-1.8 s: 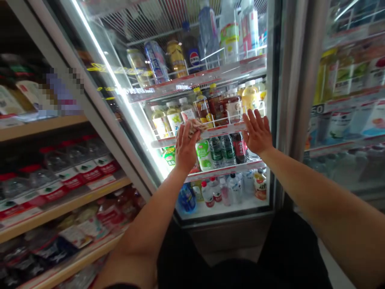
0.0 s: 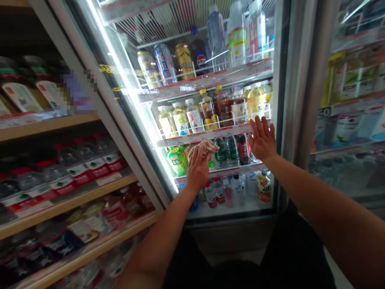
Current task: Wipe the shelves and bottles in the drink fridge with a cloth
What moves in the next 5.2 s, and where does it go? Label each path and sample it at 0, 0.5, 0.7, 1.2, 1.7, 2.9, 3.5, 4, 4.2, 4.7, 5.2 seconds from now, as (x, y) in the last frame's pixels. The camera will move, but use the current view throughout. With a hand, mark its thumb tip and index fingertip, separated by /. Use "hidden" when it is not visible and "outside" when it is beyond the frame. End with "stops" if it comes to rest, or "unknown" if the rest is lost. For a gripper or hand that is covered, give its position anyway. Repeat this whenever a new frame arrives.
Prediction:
beige and brown patterned cloth: (203, 150) (195, 153) (189, 150) (187, 150) (182, 146) (180, 136) (184, 136) (188, 138) (189, 138) (192, 139) (192, 136)
left hand: (204, 164)/(211, 152) (196, 166)/(203, 154) (190, 164)/(195, 151) (187, 164)/(190, 150) (184, 159)/(187, 147) (183, 148)/(185, 135) (187, 149)/(191, 136) (190, 150)/(194, 138) (191, 150)/(195, 138) (193, 151)/(197, 140) (195, 148)/(199, 138)

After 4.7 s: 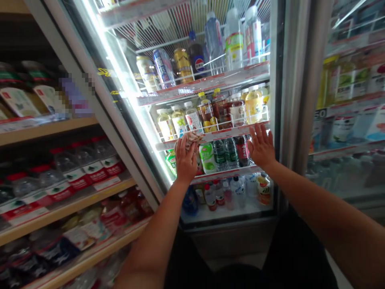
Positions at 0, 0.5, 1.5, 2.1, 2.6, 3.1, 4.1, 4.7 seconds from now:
beige and brown patterned cloth: (191, 141) (191, 139) (204, 134) (202, 133) (210, 140) (214, 135) (245, 135) (255, 126)
left hand: (192, 153)/(197, 142) (194, 150)/(198, 140) (202, 147)/(210, 135) (202, 148)/(209, 137) (210, 151)/(211, 135) (181, 152)/(177, 139) (182, 155)/(179, 143) (182, 155)/(179, 143)
right hand: (248, 142)/(250, 127) (248, 143)/(250, 128) (249, 145)/(250, 129) (251, 145)/(250, 131) (216, 146)/(208, 131) (225, 136)/(218, 133) (250, 132)/(248, 129) (253, 130)/(258, 120)

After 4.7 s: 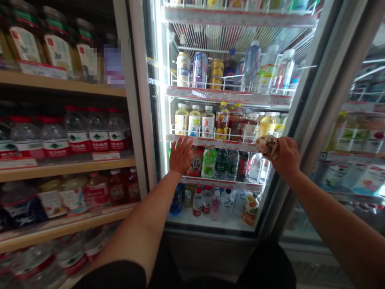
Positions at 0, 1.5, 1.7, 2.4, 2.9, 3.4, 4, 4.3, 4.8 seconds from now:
beige and brown patterned cloth: (268, 147) (276, 149) (277, 150) (273, 144) (262, 138) (247, 135) (234, 137) (227, 139) (219, 138)
right hand: (264, 149)/(271, 143) (272, 155)/(280, 149) (272, 155)/(281, 148) (271, 150)/(276, 139) (262, 141)/(265, 131) (253, 136)/(251, 127) (241, 143)/(238, 129) (236, 143)/(230, 133) (227, 142)/(222, 133)

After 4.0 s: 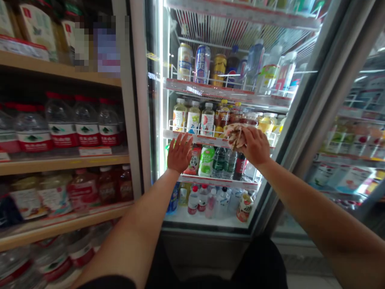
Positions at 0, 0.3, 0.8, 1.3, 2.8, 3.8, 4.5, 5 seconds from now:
beige and brown patterned cloth: (235, 136) (228, 138) (220, 136) (213, 140) (202, 141) (215, 144) (231, 146) (239, 146)
right hand: (242, 142)/(239, 128) (237, 142)/(232, 132) (228, 140)/(224, 131) (220, 143)/(217, 134) (210, 143)/(206, 136) (224, 145)/(219, 138) (240, 148)/(235, 141) (246, 148)/(243, 140)

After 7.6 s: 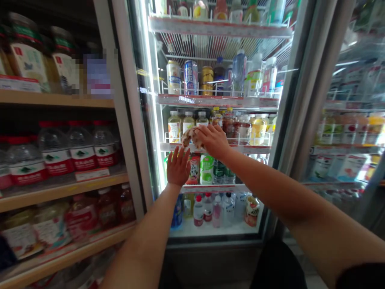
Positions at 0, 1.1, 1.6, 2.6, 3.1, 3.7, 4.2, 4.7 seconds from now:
beige and brown patterned cloth: (193, 137) (220, 158) (232, 153) (231, 164) (228, 161) (217, 168) (215, 172) (223, 168)
right hand: (199, 137)/(195, 132) (225, 159)/(220, 153) (241, 155)/(235, 148) (240, 166)/(233, 159) (238, 162)/(231, 155) (223, 168)/(218, 163) (223, 172)/(217, 167) (231, 169)/(225, 163)

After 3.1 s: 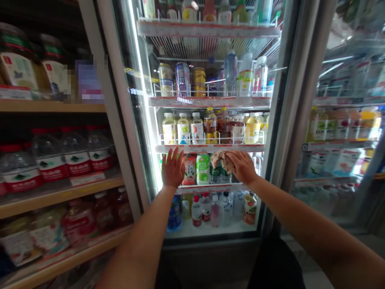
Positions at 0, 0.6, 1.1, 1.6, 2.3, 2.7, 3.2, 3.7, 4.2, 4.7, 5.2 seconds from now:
beige and brown patterned cloth: (222, 161) (211, 169) (210, 172) (217, 168) (218, 171) (218, 170) (223, 151) (220, 149) (222, 153) (217, 132) (221, 133)
left hand: (183, 163)/(183, 151) (183, 163)/(183, 151) (183, 163)/(183, 151) (183, 163)/(183, 151) (183, 163)/(183, 151) (182, 168)/(182, 156) (180, 183)/(183, 173) (201, 148)/(206, 139) (216, 156)/(226, 150) (211, 138)/(218, 129) (217, 143)/(224, 132)
right hand: (232, 162)/(224, 155) (217, 168)/(212, 163) (217, 172)/(212, 168) (225, 168)/(219, 163) (225, 172)/(219, 168) (227, 169)/(222, 164) (231, 153)/(225, 146) (229, 151)/(223, 144) (236, 142)/(236, 127) (238, 144)/(243, 127) (237, 148)/(245, 129)

